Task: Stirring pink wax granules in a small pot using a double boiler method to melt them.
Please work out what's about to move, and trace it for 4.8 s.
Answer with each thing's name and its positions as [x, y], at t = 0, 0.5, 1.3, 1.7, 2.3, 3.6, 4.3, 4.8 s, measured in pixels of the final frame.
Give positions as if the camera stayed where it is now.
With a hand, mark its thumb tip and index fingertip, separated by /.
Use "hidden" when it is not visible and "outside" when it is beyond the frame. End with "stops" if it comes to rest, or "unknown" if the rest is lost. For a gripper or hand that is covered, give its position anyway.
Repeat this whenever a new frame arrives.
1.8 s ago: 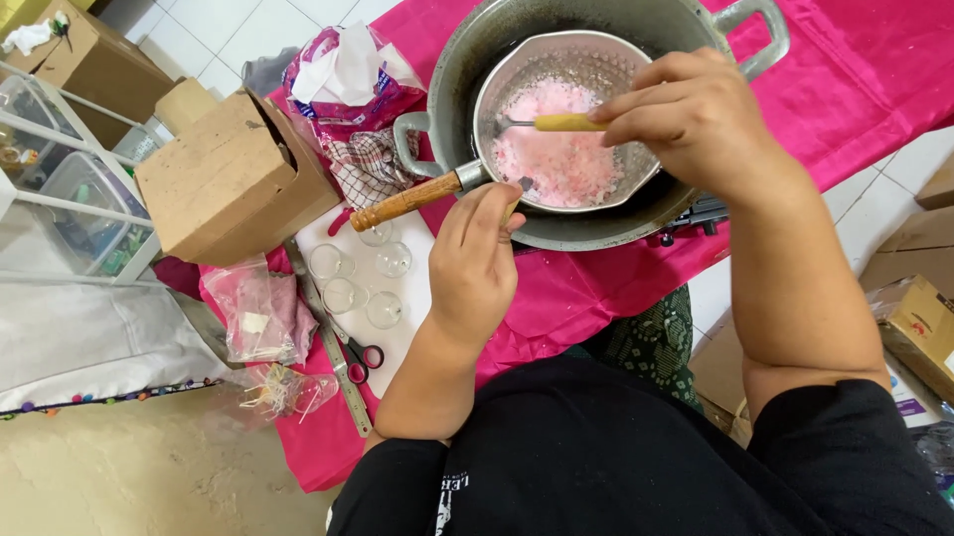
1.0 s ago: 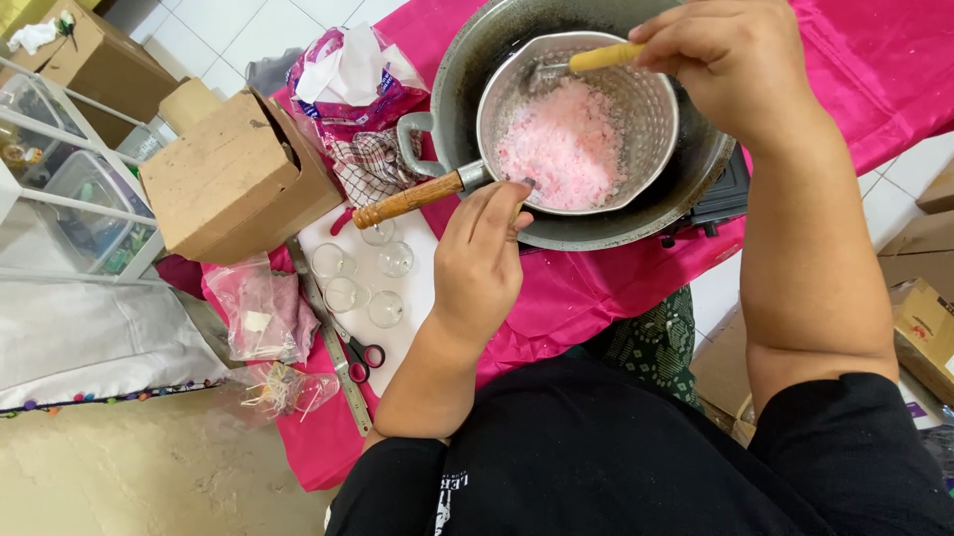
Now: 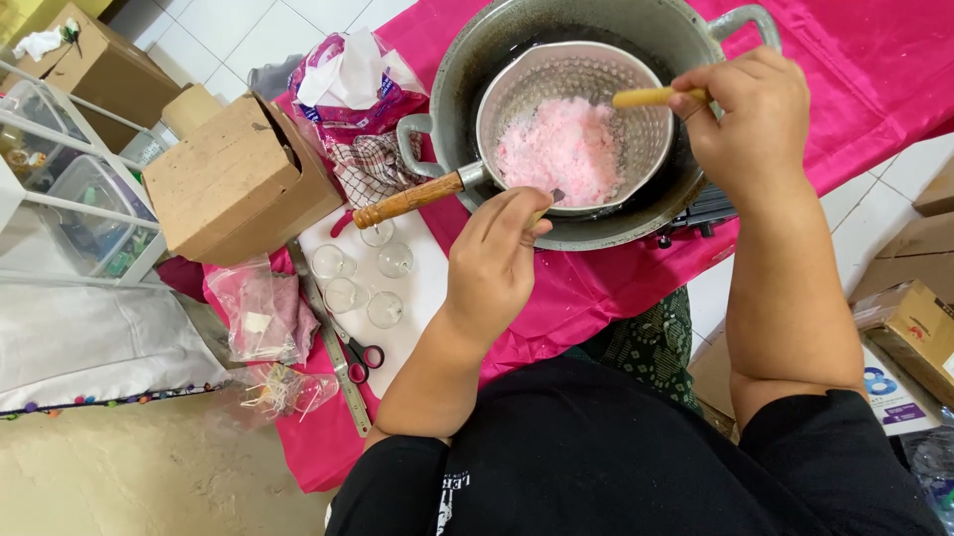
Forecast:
metal spoon with yellow handle: [641, 98] [623, 137] [620, 165] [625, 150] [625, 164] [631, 148] [641, 133] [627, 168]
small metal spatula with yellow handle: [540, 211] [528, 178] [513, 181] [526, 173] [528, 165] [522, 176] [513, 181] [517, 164]
left hand: [520, 219]/[546, 204] [505, 197]/[524, 188] [518, 181]/[517, 173] [518, 209]/[509, 196] [528, 198]/[532, 194] [531, 189]/[518, 175] [532, 192]/[524, 176] [519, 191]/[510, 182]
right hand: [670, 88]/[679, 83] [663, 126]/[671, 124] [644, 154]/[652, 157] [663, 149]/[672, 152] [651, 170]/[673, 153] [677, 136]/[691, 135] [641, 147]/[662, 141] [650, 181]/[673, 162]

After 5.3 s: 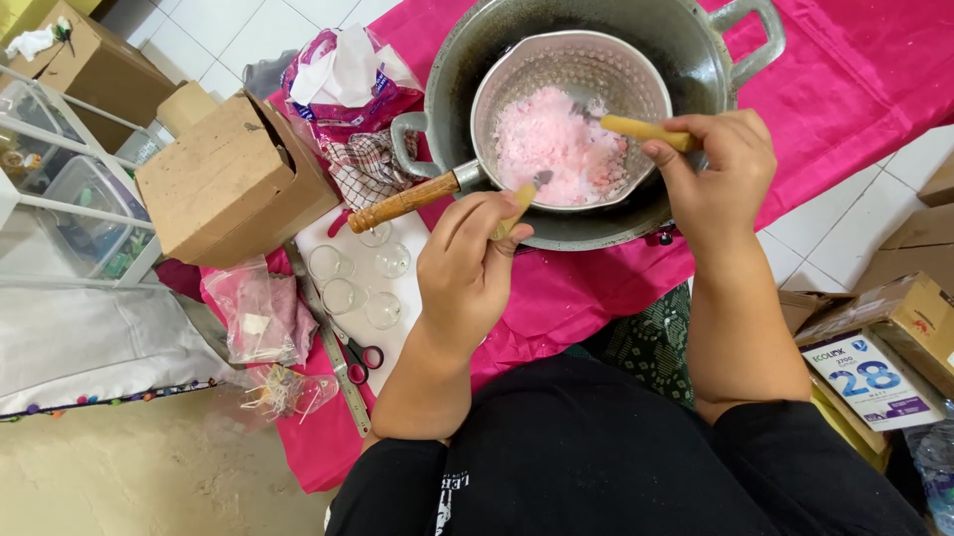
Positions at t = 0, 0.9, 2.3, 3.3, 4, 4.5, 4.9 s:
metal spoon with yellow handle: [629, 128] [641, 159] [632, 148] [642, 136] [648, 112] [628, 144] [657, 103]
small metal spatula with yellow handle: [520, 201] [513, 169] [517, 163] [531, 152] [499, 142] [515, 146] [514, 160]
left hand: [521, 219]/[514, 209] [508, 204]/[519, 196] [515, 191]/[492, 182] [540, 189]/[527, 176] [519, 166]/[515, 156] [526, 169]/[513, 155] [496, 181]/[498, 162]
right hand: [642, 136]/[668, 127] [665, 170]/[687, 161] [653, 154]/[686, 139] [659, 145]/[691, 132] [655, 135]/[675, 125] [657, 152]/[681, 134] [677, 124]/[690, 123]

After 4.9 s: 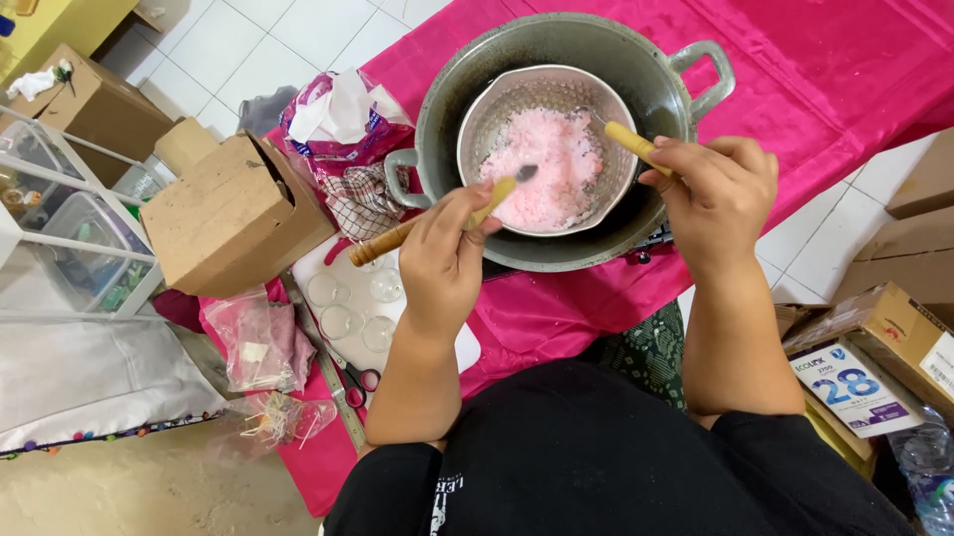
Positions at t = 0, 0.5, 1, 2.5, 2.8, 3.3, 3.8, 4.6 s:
metal spoon with yellow handle: [626, 138] [625, 182] [612, 191] [624, 160] [636, 189] [616, 193] [609, 170] [627, 198]
small metal spatula with yellow handle: [498, 194] [490, 205] [505, 200] [499, 203] [496, 199] [489, 195] [512, 188] [479, 185]
left hand: [483, 212]/[483, 196] [513, 211]/[498, 193] [507, 224]/[485, 209] [498, 206]/[507, 190] [506, 200]/[502, 183] [512, 202]/[493, 179] [512, 215]/[495, 198] [476, 198]/[482, 186]
right hand: [645, 156]/[656, 156] [649, 178]/[667, 169] [645, 186]/[664, 174] [633, 166]/[645, 165] [648, 176]/[665, 172] [653, 164]/[660, 162] [636, 177]/[659, 162] [685, 186]/[686, 182]

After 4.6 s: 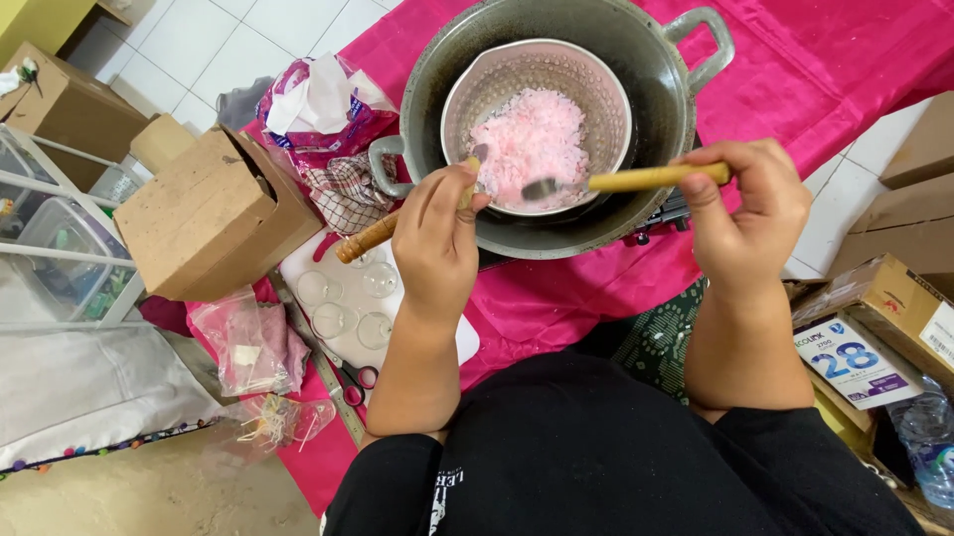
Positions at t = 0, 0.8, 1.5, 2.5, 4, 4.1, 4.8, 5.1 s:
metal spoon with yellow handle: [626, 180] [595, 183] [603, 141] [598, 156] [615, 133] [621, 146] [601, 152] [605, 167]
small metal spatula with yellow handle: [470, 173] [469, 172] [476, 173] [479, 166] [489, 208] [497, 208] [487, 172] [482, 178]
left hand: [467, 188]/[473, 174] [482, 191]/[476, 177] [495, 177]/[479, 165] [493, 198]/[473, 186] [505, 227]/[509, 210] [500, 225]/[517, 208] [497, 209]/[480, 198] [483, 204]/[476, 199]
right hand: [688, 165]/[688, 161] [624, 183]/[632, 166] [623, 142]/[639, 131] [621, 168]/[639, 150] [620, 146]/[632, 142] [621, 152]/[648, 148] [625, 171]/[632, 153] [640, 172]/[648, 166]

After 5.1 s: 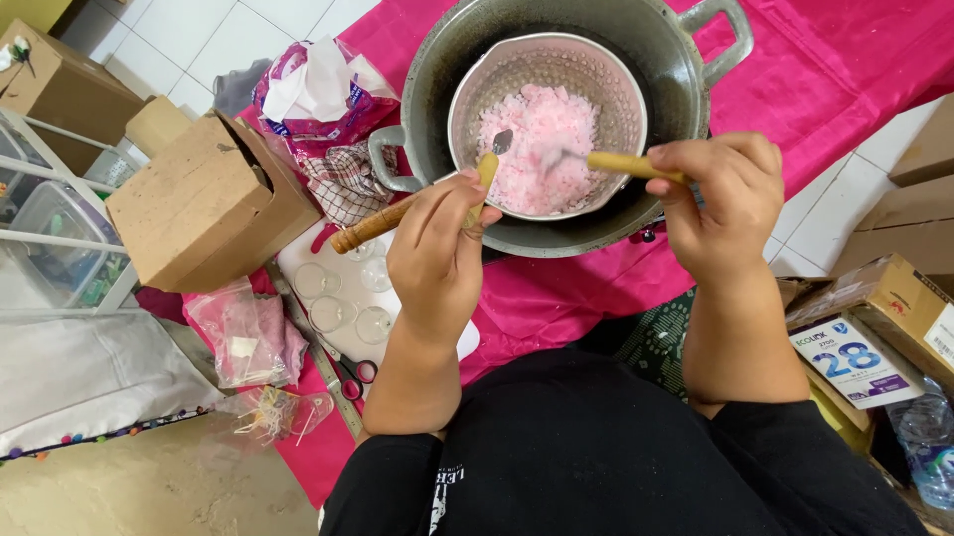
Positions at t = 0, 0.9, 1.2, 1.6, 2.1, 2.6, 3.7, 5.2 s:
metal spoon with yellow handle: [614, 162] [603, 153] [609, 158] [621, 157] [615, 159] [632, 117] [618, 177] [614, 159]
small metal spatula with yellow handle: [486, 173] [519, 183] [515, 184] [503, 180] [507, 181] [470, 172] [506, 191] [512, 168]
left hand: [486, 200]/[479, 195] [527, 211]/[518, 196] [519, 224]/[507, 214] [514, 218]/[499, 208] [506, 218]/[499, 213] [476, 200]/[489, 197] [522, 197]/[510, 177] [525, 209]/[512, 201]
right hand: [651, 169]/[659, 163] [635, 147]/[649, 138] [646, 159]/[662, 143] [651, 173]/[674, 152] [640, 182]/[663, 163] [645, 137]/[665, 131] [642, 172]/[659, 158] [645, 194]/[667, 167]

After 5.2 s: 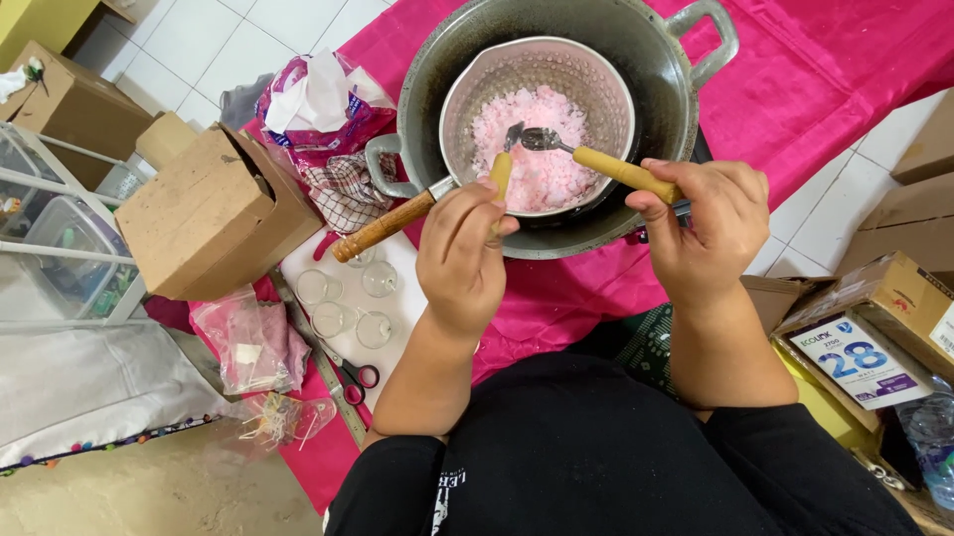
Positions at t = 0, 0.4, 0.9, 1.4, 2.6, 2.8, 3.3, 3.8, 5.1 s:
metal spoon with yellow handle: [602, 162] [619, 152] [602, 154] [612, 118] [622, 137] [626, 170] [598, 127] [580, 189] [596, 164]
small metal spatula with yellow handle: [501, 173] [506, 175] [505, 177] [493, 185] [496, 207] [486, 186] [503, 209] [477, 175] [479, 173]
left hand: [514, 212]/[502, 205] [484, 212]/[494, 202] [482, 237]/[508, 239] [471, 232]/[489, 226] [466, 233]/[492, 224] [465, 216]/[489, 208] [486, 239]/[498, 228] [465, 207]/[478, 196] [466, 200]/[477, 194]
right hand: [632, 195]/[654, 169] [654, 202]/[677, 174] [634, 196]/[655, 162] [632, 151]/[648, 131] [643, 141]/[653, 134] [651, 164]/[662, 158] [620, 152]/[625, 154] [612, 199]/[612, 199] [631, 178]/[644, 160]

